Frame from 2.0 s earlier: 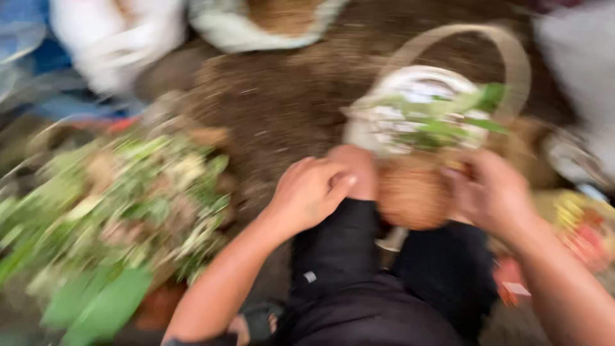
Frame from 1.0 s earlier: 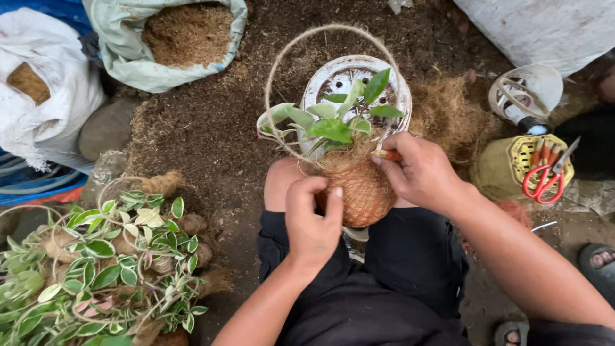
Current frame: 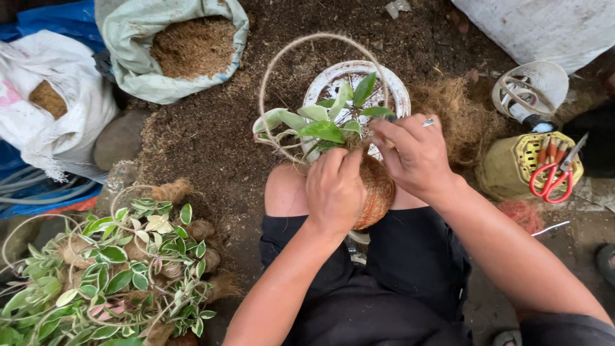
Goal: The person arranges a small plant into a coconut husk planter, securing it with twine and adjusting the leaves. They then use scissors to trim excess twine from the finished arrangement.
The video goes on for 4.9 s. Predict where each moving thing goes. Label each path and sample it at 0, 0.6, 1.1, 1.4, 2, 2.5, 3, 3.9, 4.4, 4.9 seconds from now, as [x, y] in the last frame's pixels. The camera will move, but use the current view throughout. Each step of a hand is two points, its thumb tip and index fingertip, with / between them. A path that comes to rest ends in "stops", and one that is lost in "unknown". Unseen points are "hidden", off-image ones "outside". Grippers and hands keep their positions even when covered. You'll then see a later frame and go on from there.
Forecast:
small stick bobbin of orange thread: [387, 150] [372, 140] [379, 143] [381, 143] [388, 148] [395, 152] [388, 106] [381, 156] [377, 191] [365, 192]
left hand: [353, 166]/[358, 150] [358, 168]/[361, 153] [353, 171]/[359, 148] [355, 168]/[359, 144] [357, 169]/[360, 147] [360, 173]/[361, 157] [363, 176]/[366, 163] [367, 177]/[363, 163] [365, 180]/[365, 162] [361, 180]/[359, 169]
right hand: [376, 140]/[374, 123] [364, 145]/[360, 121] [379, 147]/[387, 118] [378, 148]/[379, 138] [379, 134]/[376, 134] [383, 157]/[393, 146] [375, 118]/[386, 110] [398, 181]/[393, 172] [388, 192]/[393, 189] [369, 203]/[376, 194]

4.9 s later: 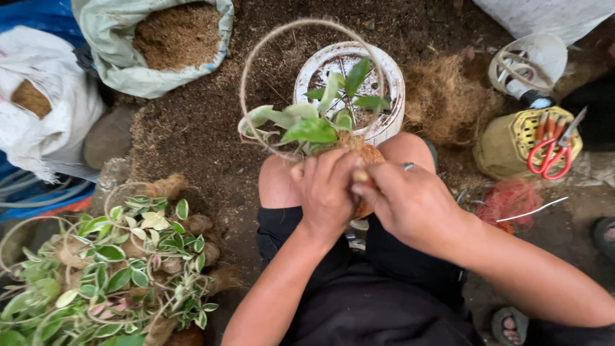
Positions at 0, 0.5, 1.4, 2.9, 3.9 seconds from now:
coconut husk ball planter with variegated plant and twine loop: [361, 161] [361, 174] [361, 174] [375, 174] [348, 176]
small stick bobbin of orange thread: [363, 178] [371, 130] [358, 124] hidden [384, 200]
left hand: [358, 165]/[357, 153] [347, 151]/[342, 152] [346, 146]/[341, 154] [360, 154]/[356, 136] [327, 183]/[288, 148]
right hand: [367, 189]/[375, 179] [362, 135]/[361, 118] [372, 138]/[393, 93] [356, 139]/[357, 133] [379, 195]/[375, 186]

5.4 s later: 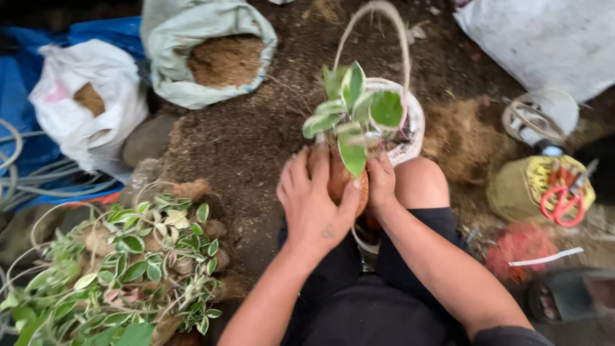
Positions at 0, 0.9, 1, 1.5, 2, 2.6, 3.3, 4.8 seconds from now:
coconut husk ball planter with variegated plant and twine loop: [344, 173] [333, 175] [343, 180] [357, 191] [359, 185] [350, 194] [364, 188] [358, 187]
small stick bobbin of orange thread: hidden [379, 144] [389, 158] [405, 177] [399, 186] [368, 202] [393, 176] [373, 169]
left hand: [355, 184]/[323, 143] [339, 157]/[333, 136] [353, 158]/[340, 138] [368, 157]/[356, 143] [366, 143]/[355, 135] [356, 175]/[344, 148] [370, 154]/[353, 140] [353, 166]/[366, 149]
right hand: [370, 160]/[365, 143] [367, 147]/[368, 141] [375, 154]/[379, 152] [389, 170]/[389, 165] [385, 182]/[384, 175] [357, 203]/[359, 196] [386, 178]/[390, 169] [378, 182]/[373, 165]

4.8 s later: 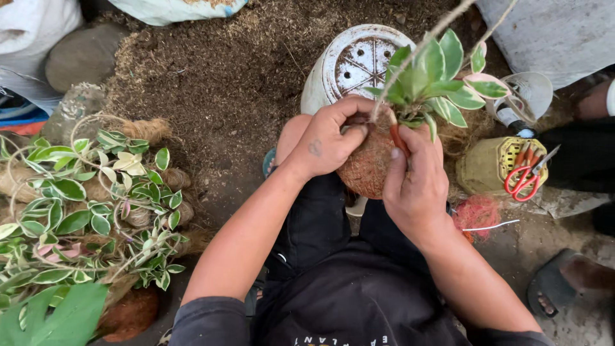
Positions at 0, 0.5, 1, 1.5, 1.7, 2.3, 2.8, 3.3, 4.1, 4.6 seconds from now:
coconut husk ball planter with variegated plant and twine loop: [371, 154] [364, 151] [377, 159] [378, 162] [377, 162] [373, 152] [370, 154] [372, 155] [379, 155] [384, 165]
small stick bobbin of orange thread: [397, 135] [379, 117] [368, 120] [370, 114] [367, 109] [339, 110] [356, 117] [346, 106] [341, 127] [379, 145]
left hand: [364, 129]/[382, 111] [364, 98]/[371, 100] [359, 92]/[369, 73] [357, 84]/[373, 67] [350, 82]/[364, 68] [325, 108]/[332, 98] [346, 130]/[351, 114] [354, 114]/[347, 112] [352, 125]/[345, 128] [365, 158]/[371, 133]
right hand: [398, 150]/[401, 130] [378, 155]/[387, 118] [432, 137]/[430, 128] [411, 130]/[421, 125] [414, 127]/[424, 124] [398, 129]/[393, 107] [388, 131]/[396, 115] [402, 132]/[402, 112] [409, 122]/[403, 109] [405, 131]/[400, 111]

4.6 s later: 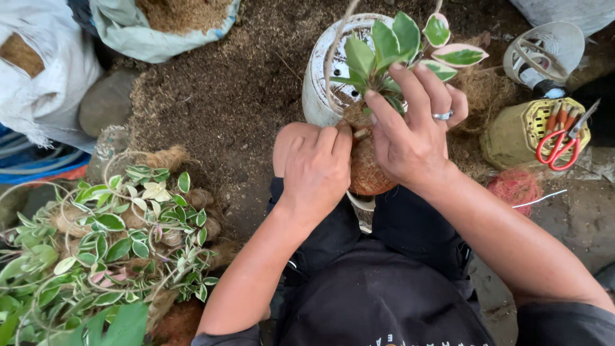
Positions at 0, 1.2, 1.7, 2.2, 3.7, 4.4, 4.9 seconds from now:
coconut husk ball planter with variegated plant and twine loop: [365, 154] [358, 141] [358, 141] [365, 139] [353, 168] [345, 191] [358, 200]
small stick bobbin of orange thread: [357, 135] [354, 162] [350, 163] [363, 173] [416, 105] [403, 149] [388, 147]
left hand: [345, 150]/[347, 124] [338, 171]/[342, 158] [313, 160]/[318, 161] [350, 115]/[348, 96] [329, 137]/[334, 109] [323, 159]/[330, 141] [338, 165]/[344, 147]
right hand: [382, 115]/[370, 96] [375, 160]/[372, 149] [367, 167]/[359, 152] [378, 170]/[380, 156] [406, 120]/[410, 105] [397, 153]/[407, 141] [387, 158]/[386, 139]

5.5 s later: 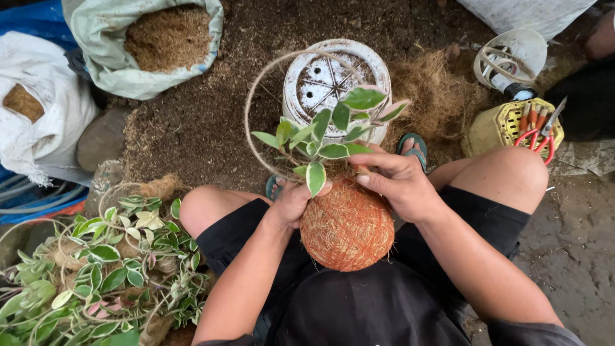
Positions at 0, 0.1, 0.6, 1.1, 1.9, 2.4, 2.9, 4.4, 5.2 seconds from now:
coconut husk ball planter with variegated plant and twine loop: [346, 213] [346, 213] [347, 215] [346, 217] [346, 229] [345, 230] [350, 240] [345, 221] [333, 188]
small stick bobbin of orange thread: [359, 169] [357, 169] [354, 173] [363, 166] [341, 179] [347, 171] [349, 194] [363, 185] [404, 167]
left hand: [325, 185]/[331, 163] [326, 185]/[333, 164] [329, 184]/[334, 168] [329, 190]/[336, 177] [324, 198]/[357, 168] [321, 199]/[355, 170] [329, 215]/[354, 167] [331, 200]/[338, 174] [315, 173]/[316, 166]
right hand: [360, 177]/[349, 159] [358, 177]/[346, 160] [352, 190]/[354, 160] [372, 158]/[368, 129] [373, 166]/[371, 124] [373, 174]/[364, 160] [376, 181]/[366, 174] [365, 171]/[365, 175] [400, 153]/[398, 163]

